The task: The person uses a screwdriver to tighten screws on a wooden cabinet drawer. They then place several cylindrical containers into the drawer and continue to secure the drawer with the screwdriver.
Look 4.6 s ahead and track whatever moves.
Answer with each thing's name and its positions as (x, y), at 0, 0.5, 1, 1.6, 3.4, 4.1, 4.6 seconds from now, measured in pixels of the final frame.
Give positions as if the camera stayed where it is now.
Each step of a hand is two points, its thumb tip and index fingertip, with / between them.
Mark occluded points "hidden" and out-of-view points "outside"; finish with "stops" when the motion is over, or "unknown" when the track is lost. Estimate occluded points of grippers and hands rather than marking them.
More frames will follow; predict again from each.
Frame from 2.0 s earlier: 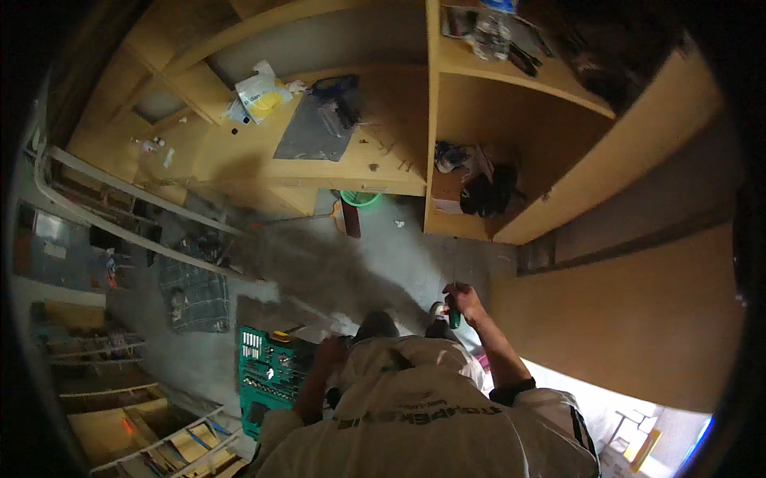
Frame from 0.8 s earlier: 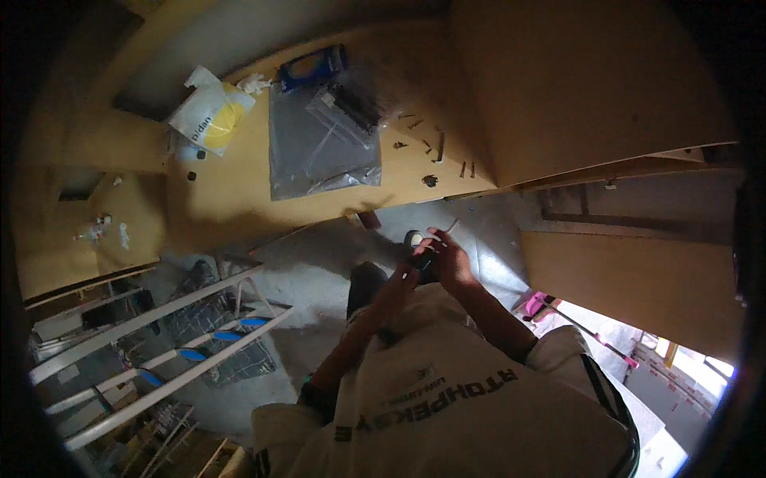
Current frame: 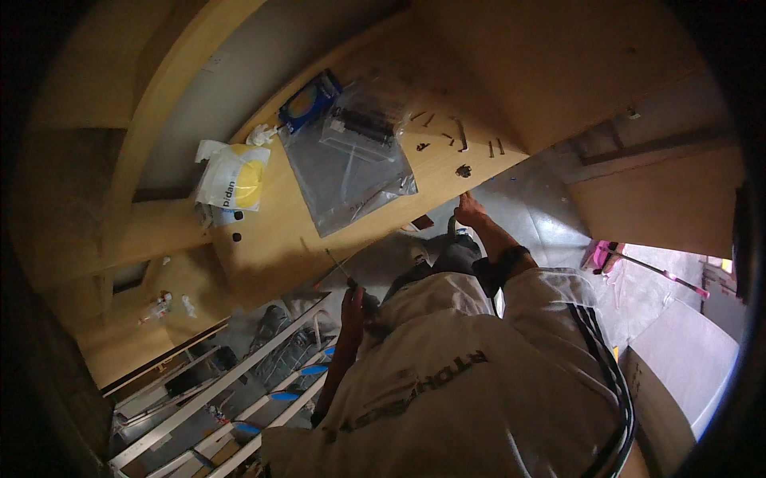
green-handled screwdriver: (349, 281) (363, 273) (449, 264) (471, 266) (539, 222) (542, 231) (515, 230)
wooden drawer: hidden (479, 205) (480, 219) (478, 218) (488, 241) stops
dark round metal bowl: hidden hidden hidden (486, 176) (500, 205) (446, 207) (449, 215)
left hand: (355, 289)/(360, 291) (368, 284)/(371, 286) (444, 277)/(437, 263) (488, 279)/(475, 274) (550, 219)/(539, 222) (553, 226)/(546, 229) (519, 213)/(515, 214)
right hand: (460, 208)/(461, 191) (470, 241)/(475, 222) (509, 255)/(510, 237) (530, 231)/(520, 222) (500, 179)/(494, 171) (474, 182)/(471, 174) (478, 192)/(480, 192)

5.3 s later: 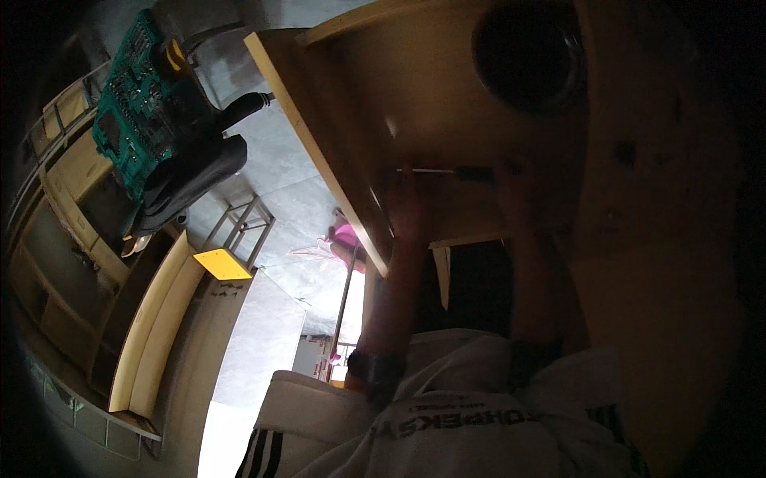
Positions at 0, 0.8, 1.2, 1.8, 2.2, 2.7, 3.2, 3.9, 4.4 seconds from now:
green-handled screwdriver: (457, 173) (452, 175) (453, 174) (453, 163) (453, 156) (458, 158) (463, 155) (471, 157) (471, 155)
left hand: (430, 178)/(415, 164) (395, 175)/(406, 167) (396, 172)/(403, 164) (394, 167)/(400, 161) (393, 162)/(389, 156) (389, 164)/(394, 154) (396, 157)/(404, 146) (403, 159)/(408, 143) (402, 160)/(409, 147)
right hand: (493, 157)/(501, 160) (484, 154)/(484, 156) (482, 152)/(485, 154) (487, 151)/(490, 140) (488, 142)/(490, 132) (495, 147)/(498, 137) (501, 148)/(501, 139) (514, 158)/(518, 140) (519, 156)/(514, 134)

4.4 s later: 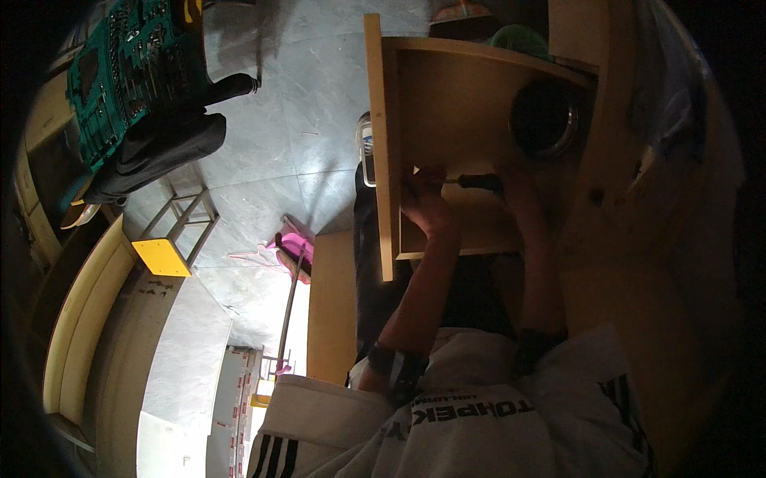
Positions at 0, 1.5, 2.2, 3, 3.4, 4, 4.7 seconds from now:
left hand: (411, 173)/(415, 163) (409, 169)/(414, 163) (428, 244)/(428, 237) (374, 179)/(375, 186) (370, 180)/(374, 182) (371, 179)/(374, 183) (406, 255)/(403, 250)
right hand: (500, 187)/(497, 169) (502, 174)/(500, 170) (494, 180)/(494, 160) (506, 159)/(497, 156) (497, 167)/(490, 162) (489, 162)/(489, 155) (495, 170)/(494, 162)

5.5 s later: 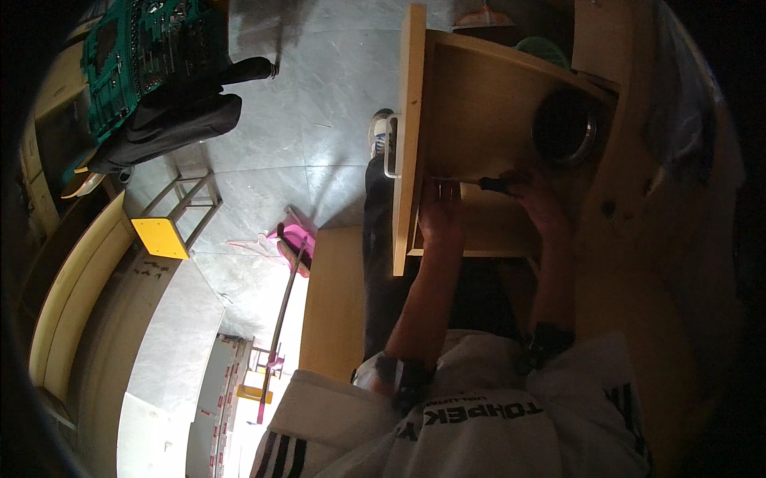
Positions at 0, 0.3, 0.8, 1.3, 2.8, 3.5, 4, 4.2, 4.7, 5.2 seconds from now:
green-handled screwdriver: (481, 183) (485, 188) (485, 184) (520, 227) (506, 156) (475, 133) (476, 134) (476, 134) (476, 131) (484, 137)
left hand: (423, 176)/(423, 165) (427, 175)/(425, 163) (451, 177)/(432, 165) (466, 211)/(460, 212) (438, 238)/(434, 257) (427, 117)/(437, 123) (420, 116)/(431, 128) (419, 117)/(429, 124) (419, 121)/(421, 125) (443, 138)/(434, 123)
right hand: (513, 182)/(512, 165) (515, 183)/(511, 176) (520, 181)/(517, 177) (545, 183)/(529, 177) (549, 148)/(539, 139) (527, 132)/(513, 127) (520, 128)/(502, 134) (518, 128)/(502, 134) (508, 121)/(502, 133) (522, 128)/(511, 131)

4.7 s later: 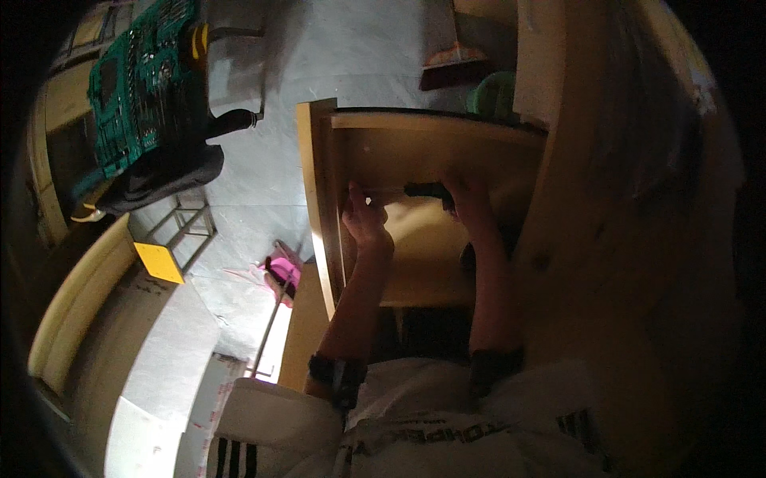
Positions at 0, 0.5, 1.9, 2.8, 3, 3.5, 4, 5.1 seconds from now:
metal drawer handle: (319, 211) (319, 211) hidden (308, 188) (325, 167) stops
left hand: (356, 184)/(361, 185) (382, 196)/(373, 183) (388, 200)/(380, 186) (309, 190)/(322, 216) (335, 176)/(338, 197) (332, 173)/(339, 191) stops
right hand: (442, 177)/(440, 188) (455, 184)/(450, 185) (458, 188)/(455, 181) (449, 184)/(451, 196) (450, 170)/(449, 183) (454, 172)/(451, 176) (458, 171)/(452, 178) (451, 175)/(451, 186)

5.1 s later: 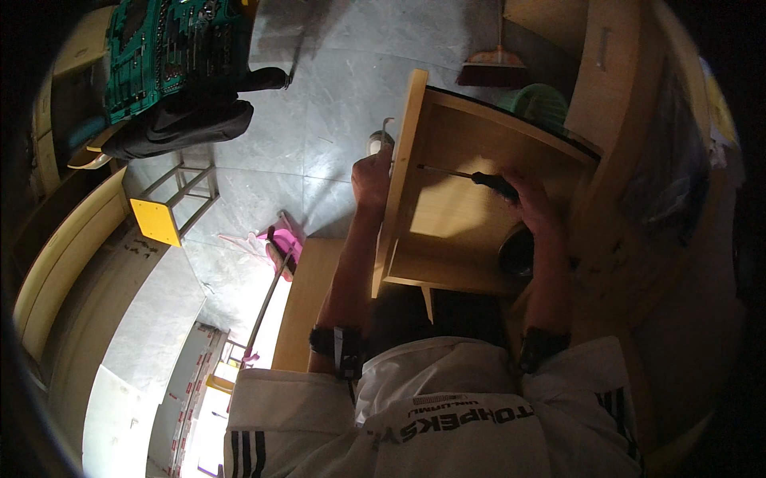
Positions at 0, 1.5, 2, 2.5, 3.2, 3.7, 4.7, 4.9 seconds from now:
green-handled screwdriver: (474, 177) (474, 175) (475, 175) (475, 174) (475, 176) (480, 169) (433, 215) (431, 214)
metal drawer handle: (383, 141) (382, 141) (383, 141) (382, 140) (380, 138) (366, 151) (434, 187) (414, 176)
left hand: (388, 148)/(386, 163) (385, 147)/(383, 169) (385, 145)/(383, 170) (385, 145)/(385, 168) (386, 149)/(385, 166) (375, 171)/(389, 169) (415, 220)/(411, 217) (414, 212)/(407, 204)
right hand: (504, 170)/(500, 180) (501, 172)/(497, 171) (503, 171)/(498, 175) (503, 173)/(502, 169) (501, 179)/(500, 175) (521, 170)/(516, 166) (422, 160)/(416, 160) (419, 160)/(411, 163)

